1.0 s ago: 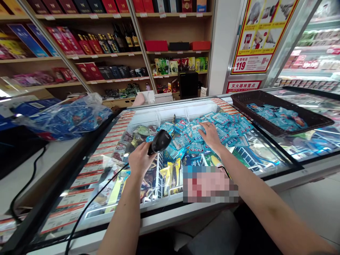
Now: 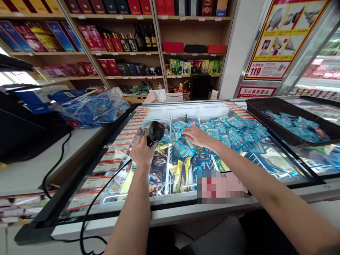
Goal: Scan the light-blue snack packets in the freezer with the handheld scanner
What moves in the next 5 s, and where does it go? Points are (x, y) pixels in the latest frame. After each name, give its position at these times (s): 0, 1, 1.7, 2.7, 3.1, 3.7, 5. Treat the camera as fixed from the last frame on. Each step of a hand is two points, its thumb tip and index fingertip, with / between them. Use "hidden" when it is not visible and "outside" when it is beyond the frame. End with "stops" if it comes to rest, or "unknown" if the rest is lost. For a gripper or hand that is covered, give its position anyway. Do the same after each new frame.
black handheld barcode scanner: (154, 134) (154, 135) (164, 137) (193, 137) (192, 137) (194, 138) (177, 135)
light-blue snack packet: (181, 135) (176, 138) (199, 125) (214, 124) (213, 125) (213, 126) (218, 128)
left hand: (155, 141)/(149, 137) (155, 142)/(149, 137) (162, 144)/(158, 137) (190, 142)/(188, 137) (189, 143)/(187, 137) (190, 145)/(189, 139) (175, 140)/(171, 135)
right hand: (186, 137)/(181, 135) (178, 145)/(173, 134) (201, 126)/(203, 124) (217, 128)/(220, 127) (217, 128)/(219, 128) (217, 128)/(218, 127) (217, 128)/(215, 126)

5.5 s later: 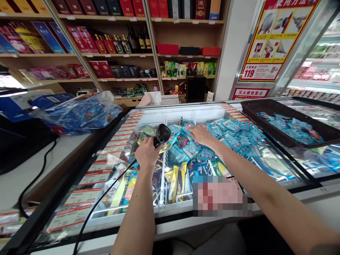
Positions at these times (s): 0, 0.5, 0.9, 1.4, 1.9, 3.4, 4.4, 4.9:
black handheld barcode scanner: (161, 135) (160, 136) (161, 136) (162, 135) (164, 135) (185, 142) stops
light-blue snack packet: hidden hidden (179, 132) (180, 131) (190, 125) (206, 130) (205, 130) (209, 129)
left hand: (161, 143)/(156, 139) (160, 143)/(156, 140) (160, 143)/(155, 140) (160, 143)/(156, 140) (163, 142)/(158, 139) (181, 149)/(179, 142) stops
right hand: (191, 134)/(187, 131) (177, 140)/(173, 133) (178, 137)/(183, 132) (181, 138)/(187, 131) (192, 129)/(192, 122) (211, 132)/(210, 125) (211, 133)/(210, 126) (213, 133)/(213, 125)

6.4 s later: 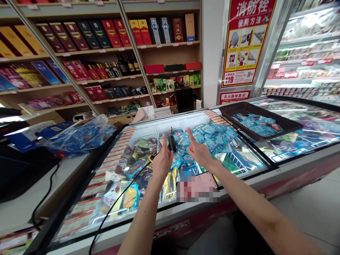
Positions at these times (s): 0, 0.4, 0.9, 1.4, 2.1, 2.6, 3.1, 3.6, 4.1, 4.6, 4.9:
black handheld barcode scanner: (171, 144) (171, 144) (171, 144) (171, 144) (171, 144) (171, 144) (171, 144) (166, 149) (183, 140) (221, 130) (222, 128)
left hand: (171, 152)/(164, 137) (177, 162)/(168, 145) (180, 183)/(177, 174) (177, 183)/(175, 190) (167, 151)/(179, 178) (175, 147)/(181, 167) (165, 164)/(172, 166) (159, 161)/(153, 151) (183, 156)/(177, 150) (176, 158)/(170, 150) (168, 157)/(165, 152)
right hand: (191, 147)/(188, 131) (197, 155)/(193, 138) (212, 161)/(210, 157) (213, 160)/(213, 171) (211, 128)/(212, 161) (203, 133)/(203, 153) (212, 139)/(208, 159) (208, 145)/(198, 159) (187, 152)/(186, 151) (224, 130)/(225, 133) (226, 131)/(225, 135)

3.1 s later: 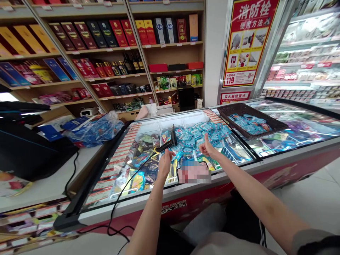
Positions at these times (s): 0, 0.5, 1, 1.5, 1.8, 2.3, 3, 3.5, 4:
black handheld barcode scanner: (170, 142) (169, 142) (183, 135) (215, 128) (216, 126) (198, 129) (193, 129) (188, 135) (188, 134)
light-blue snack packet: hidden hidden hidden hidden hidden (175, 145) (173, 139) (170, 137) (172, 136)
left hand: (168, 152)/(174, 156) (163, 152)/(158, 144) (183, 148)/(178, 143) (177, 149)/(173, 143) (171, 149)/(168, 145) (179, 147)/(175, 143) (172, 138)/(168, 138) (171, 138)/(166, 137) (173, 138)/(170, 136)
right hand: (206, 135)/(203, 150) (203, 140)/(195, 151) (186, 144)/(185, 144) (216, 128)/(217, 130) (217, 129)/(217, 132) (199, 135)/(200, 135) (194, 135)/(194, 134) (190, 140)/(191, 138) (191, 139)/(191, 137)

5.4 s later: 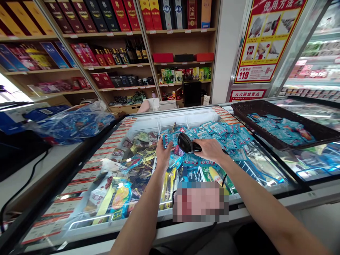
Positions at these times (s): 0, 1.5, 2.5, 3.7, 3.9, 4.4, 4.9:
black handheld barcode scanner: (188, 144) (199, 138) (199, 138) (196, 138) (195, 141) stops
light-blue snack packet: (170, 141) (154, 144) (153, 146) stops
left hand: (173, 142)/(170, 138) (161, 143)/(153, 137) (175, 139)/(172, 140) (176, 141)/(172, 134) stops
right hand: (195, 151)/(194, 144) (204, 146)/(205, 137) (204, 145)/(205, 138) (203, 146)/(202, 138) (202, 148)/(201, 139) (201, 149)/(200, 142) (201, 149)/(199, 141)

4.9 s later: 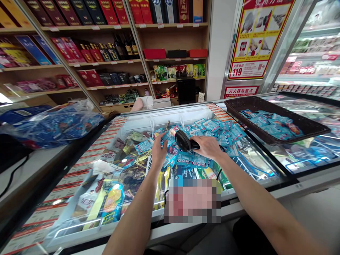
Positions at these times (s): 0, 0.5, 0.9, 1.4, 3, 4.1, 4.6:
black handheld barcode scanner: (186, 142) (185, 143) (186, 141) (190, 135) (191, 134) (185, 142) (186, 143)
light-blue snack packet: (170, 137) (169, 138) (166, 136) (152, 141) (149, 142) stops
left hand: (167, 141)/(166, 133) (167, 141)/(166, 133) (163, 140)/(161, 132) (149, 143)/(147, 139) (167, 140)/(166, 139) stops
right hand: (193, 148)/(191, 140) (192, 150)/(190, 141) (194, 148)/(192, 139) (197, 143)/(197, 135) (198, 141)/(197, 132) (193, 149)/(191, 140) (192, 150)/(190, 140)

